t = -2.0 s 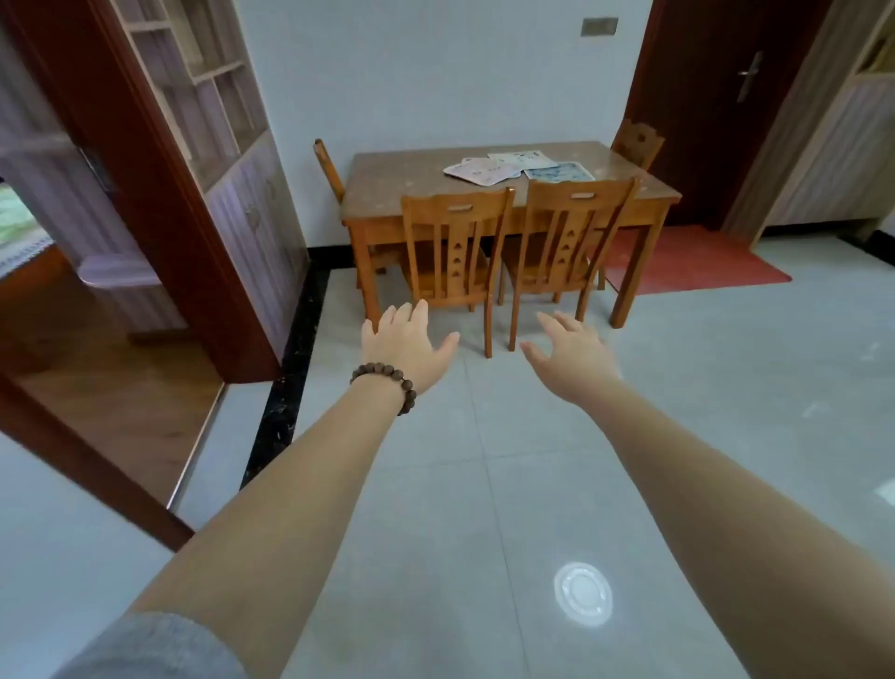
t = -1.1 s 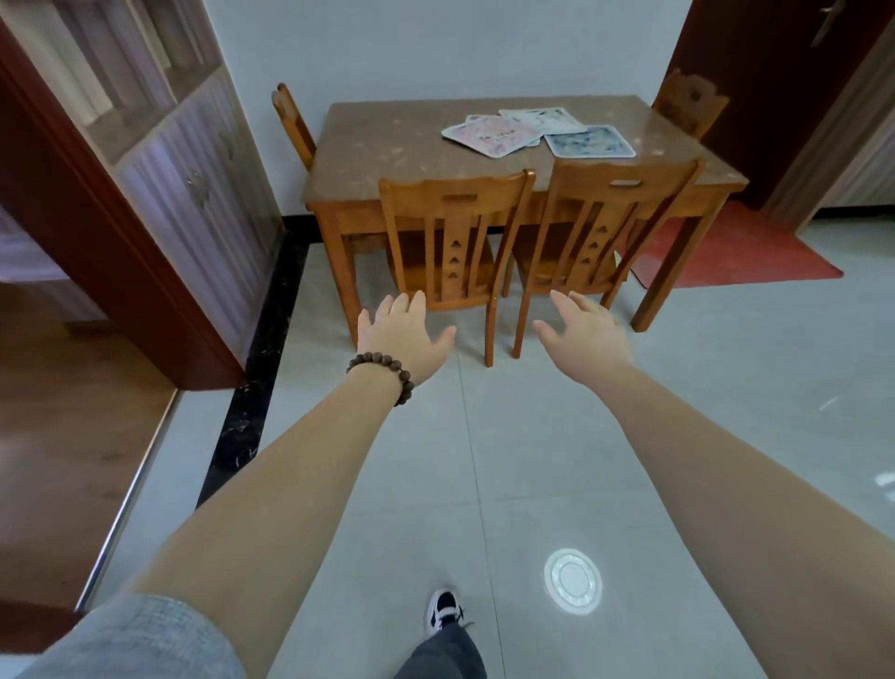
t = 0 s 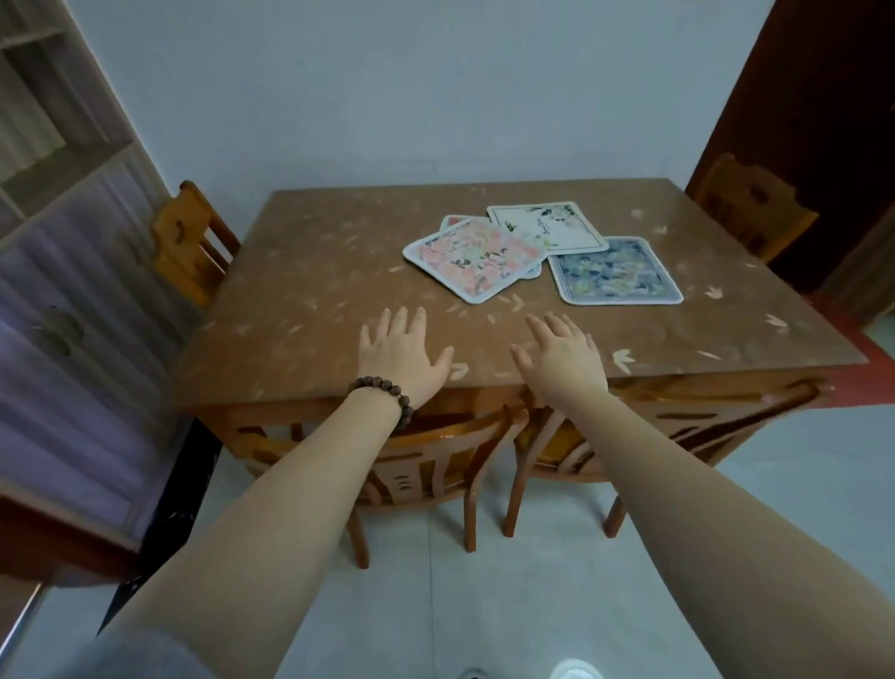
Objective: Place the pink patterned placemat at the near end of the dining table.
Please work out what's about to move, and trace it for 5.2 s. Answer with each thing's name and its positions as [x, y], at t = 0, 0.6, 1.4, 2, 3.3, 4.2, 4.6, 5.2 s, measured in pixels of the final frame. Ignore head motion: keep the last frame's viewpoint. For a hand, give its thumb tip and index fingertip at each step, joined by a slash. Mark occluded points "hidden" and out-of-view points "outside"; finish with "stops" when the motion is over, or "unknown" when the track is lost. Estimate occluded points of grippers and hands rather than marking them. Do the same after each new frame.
pink floral placemat: [474, 256] [474, 256] [474, 252] [476, 267] [390, 323] [396, 338] stops
left hand: [449, 343]/[418, 304] [455, 263]/[432, 241] [444, 255]/[430, 237] [441, 263]/[421, 247] [354, 361]/[324, 332] [350, 393]/[337, 360] [348, 392]/[335, 362] [338, 373]/[325, 346]
right hand: [514, 343]/[530, 313] [502, 265]/[514, 246] [491, 266]/[503, 255] [473, 278]/[496, 269] [405, 342]/[433, 315] [418, 385]/[430, 344] [417, 386]/[430, 347] [404, 357]/[424, 334]

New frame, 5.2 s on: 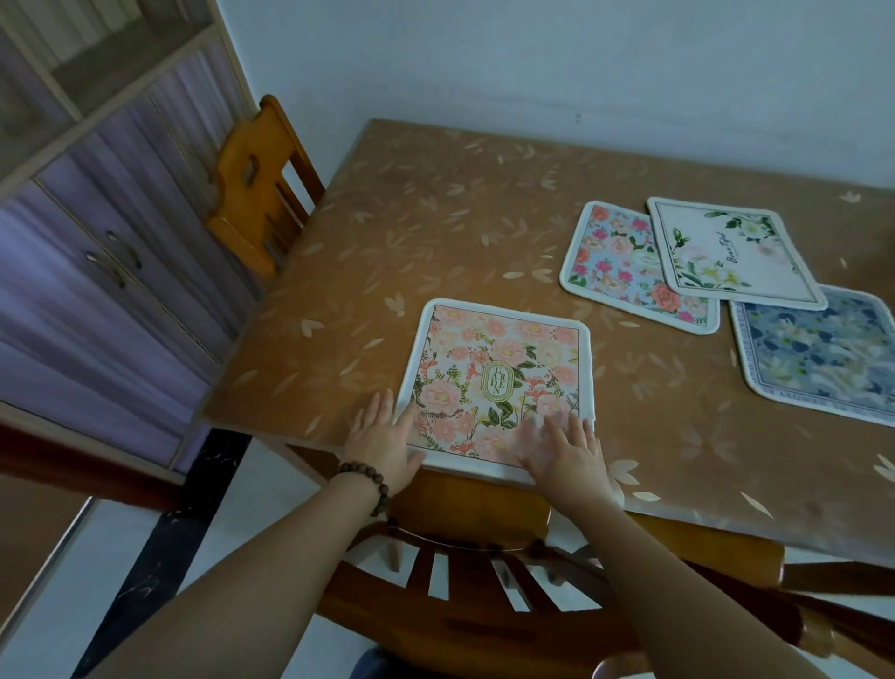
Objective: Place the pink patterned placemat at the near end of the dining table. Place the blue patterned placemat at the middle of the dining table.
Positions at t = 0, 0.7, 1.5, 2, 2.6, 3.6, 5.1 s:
light blue placemat with pink and red roses: [638, 266] [638, 266] [638, 266] [638, 266] [638, 266] [633, 263] [456, 227]
left hand: [425, 443]/[412, 394] [243, 349]/[225, 308] [273, 213]/[285, 177] [371, 192]/[398, 169] [414, 171]/[445, 158] [556, 242]/[593, 227] [397, 204]/[406, 214]
right hand: [518, 446]/[549, 409] [338, 348]/[365, 319] [322, 251]/[362, 242] [400, 240]/[434, 245] [412, 211]/[439, 222] [564, 257]/[595, 273] [371, 234]/[389, 228]

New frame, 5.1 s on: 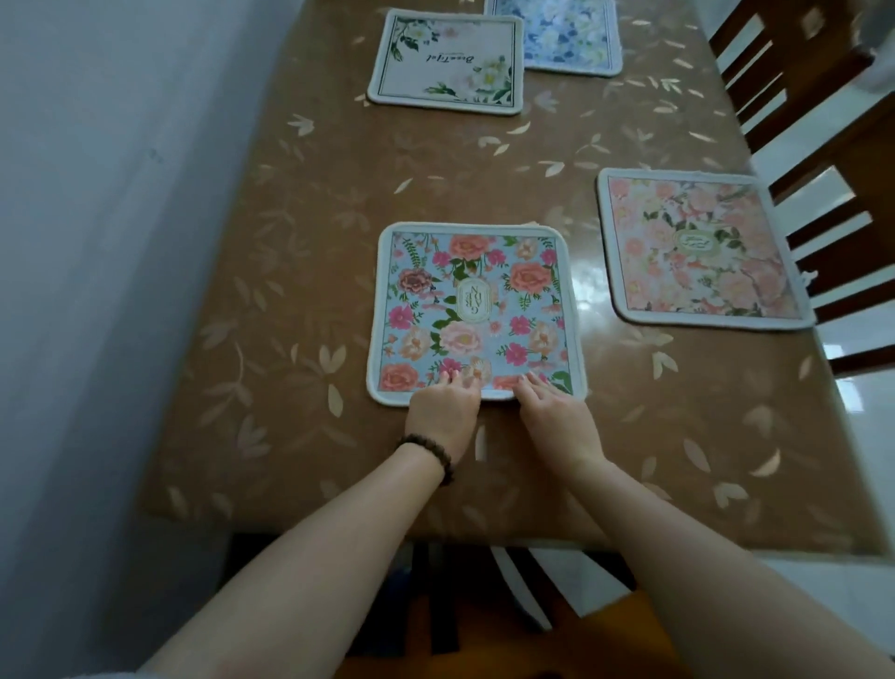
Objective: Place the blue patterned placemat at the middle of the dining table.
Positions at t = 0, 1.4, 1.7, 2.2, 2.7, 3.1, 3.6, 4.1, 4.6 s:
light blue placemat with pink and red roses: [475, 304] [465, 344] [469, 343] [461, 320] [474, 362] [479, 362] [482, 370] [481, 376] [479, 381]
left hand: [464, 388]/[467, 376] [427, 380]/[401, 332] [412, 353]/[383, 305] [387, 359]/[366, 314] [437, 488]/[448, 451] [434, 391]/[436, 334] [413, 377]/[400, 331] [423, 436]/[397, 383] [410, 450]/[386, 405]
right hand: [525, 422]/[521, 390] [527, 377]/[569, 335] [503, 414]/[556, 381] [519, 369]/[551, 327] [515, 303]/[514, 273] [528, 355]/[560, 311] [545, 396]/[582, 354] [544, 414]/[580, 369] [545, 436]/[577, 386]

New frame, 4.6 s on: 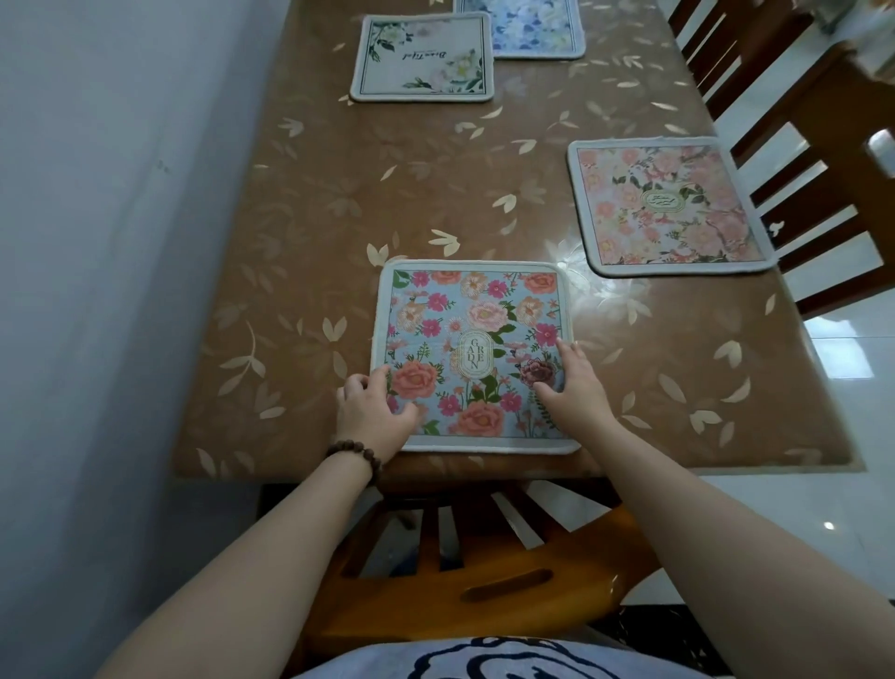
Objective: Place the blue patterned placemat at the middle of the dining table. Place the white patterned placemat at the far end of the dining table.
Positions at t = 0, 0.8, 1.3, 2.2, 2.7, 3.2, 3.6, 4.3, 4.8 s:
light blue placemat with pink and red roses: [475, 353] [477, 368] [477, 370] [497, 342] stops
left hand: [410, 401]/[385, 365] [429, 470]/[400, 387] [444, 432]/[404, 378] [775, 397]/[749, 334] outside outside outside outside outside
right hand: [532, 381]/[559, 336] [518, 464]/[556, 372] [521, 446]/[566, 370] [894, 458]/outside outside outside outside outside outside

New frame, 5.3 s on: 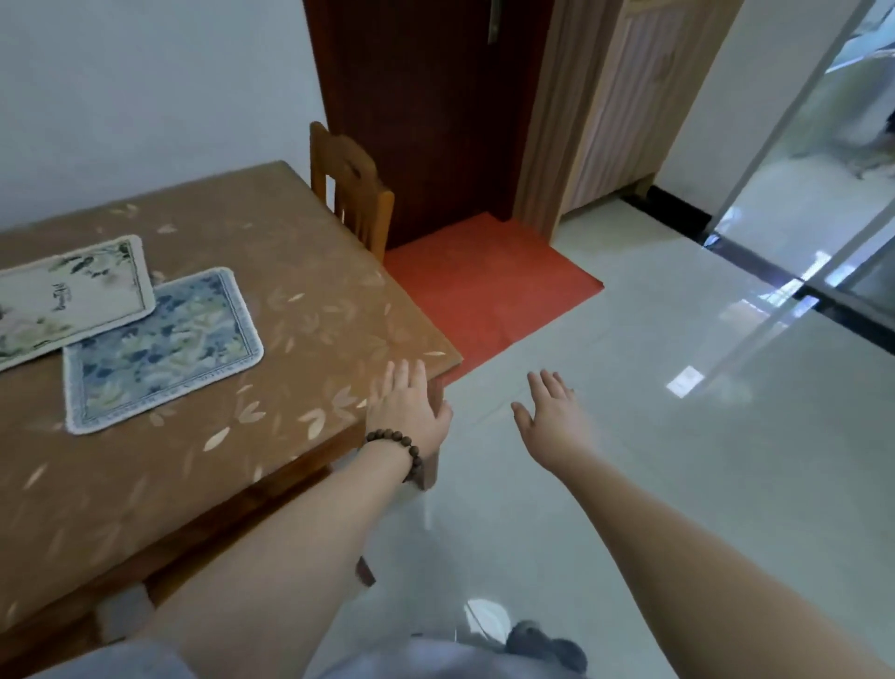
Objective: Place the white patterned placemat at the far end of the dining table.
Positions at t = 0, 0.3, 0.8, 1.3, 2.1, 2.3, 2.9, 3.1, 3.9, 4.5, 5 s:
blue floral placemat with lettered border: [161, 346] [161, 346] [161, 346] [161, 346] [174, 338] [173, 337] [164, 365] [162, 396] [166, 422] [162, 440] [179, 434]
left hand: [446, 394]/[415, 354] [389, 336]/[346, 317] [310, 343]/[254, 344] [207, 385]/[152, 393] [151, 389]/[89, 396] [140, 394]/[88, 401] [111, 437]/[81, 438] [99, 481]/[79, 481] [148, 523]/[70, 481] [134, 551]/[81, 511] [143, 541]/[97, 504]
right hand: [519, 396]/[536, 367] [453, 317]/[454, 293] [365, 303]/[352, 280] [271, 335]/[260, 315] [220, 348]/[226, 322] [218, 349]/[226, 326] [227, 373]/[228, 351] [232, 405]/[232, 382] [224, 470]/[226, 393] [223, 488]/[228, 407] [240, 480]/[249, 405]

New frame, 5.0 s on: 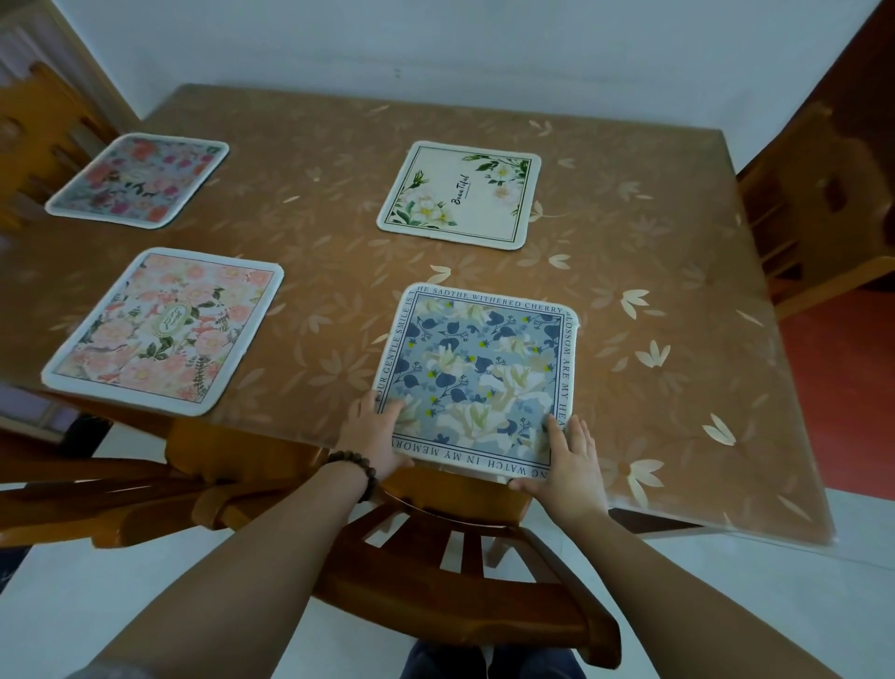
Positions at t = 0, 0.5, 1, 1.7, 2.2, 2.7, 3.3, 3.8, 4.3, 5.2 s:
white floral placemat reading 'Beautiful': [461, 192] [461, 192] [461, 192] [461, 192] [461, 192] [461, 192] [461, 192] [461, 192] [465, 193] [553, 200]
left hand: [415, 458]/[403, 397] [458, 416]/[432, 383] [633, 410]/[595, 367] outside/[845, 349] [883, 291]/[812, 265] [752, 184]/[695, 182] [654, 181]/[617, 194] [603, 188]/[571, 204] [515, 216]/[487, 232] [619, 231]/[590, 239]
right hand: [508, 474]/[554, 408] [567, 433]/[593, 402] [751, 429]/[773, 403] outside outside [798, 151]/[776, 134] [658, 139]/[628, 134] [598, 146]/[572, 142] [523, 166]/[500, 153] [611, 179]/[585, 174]

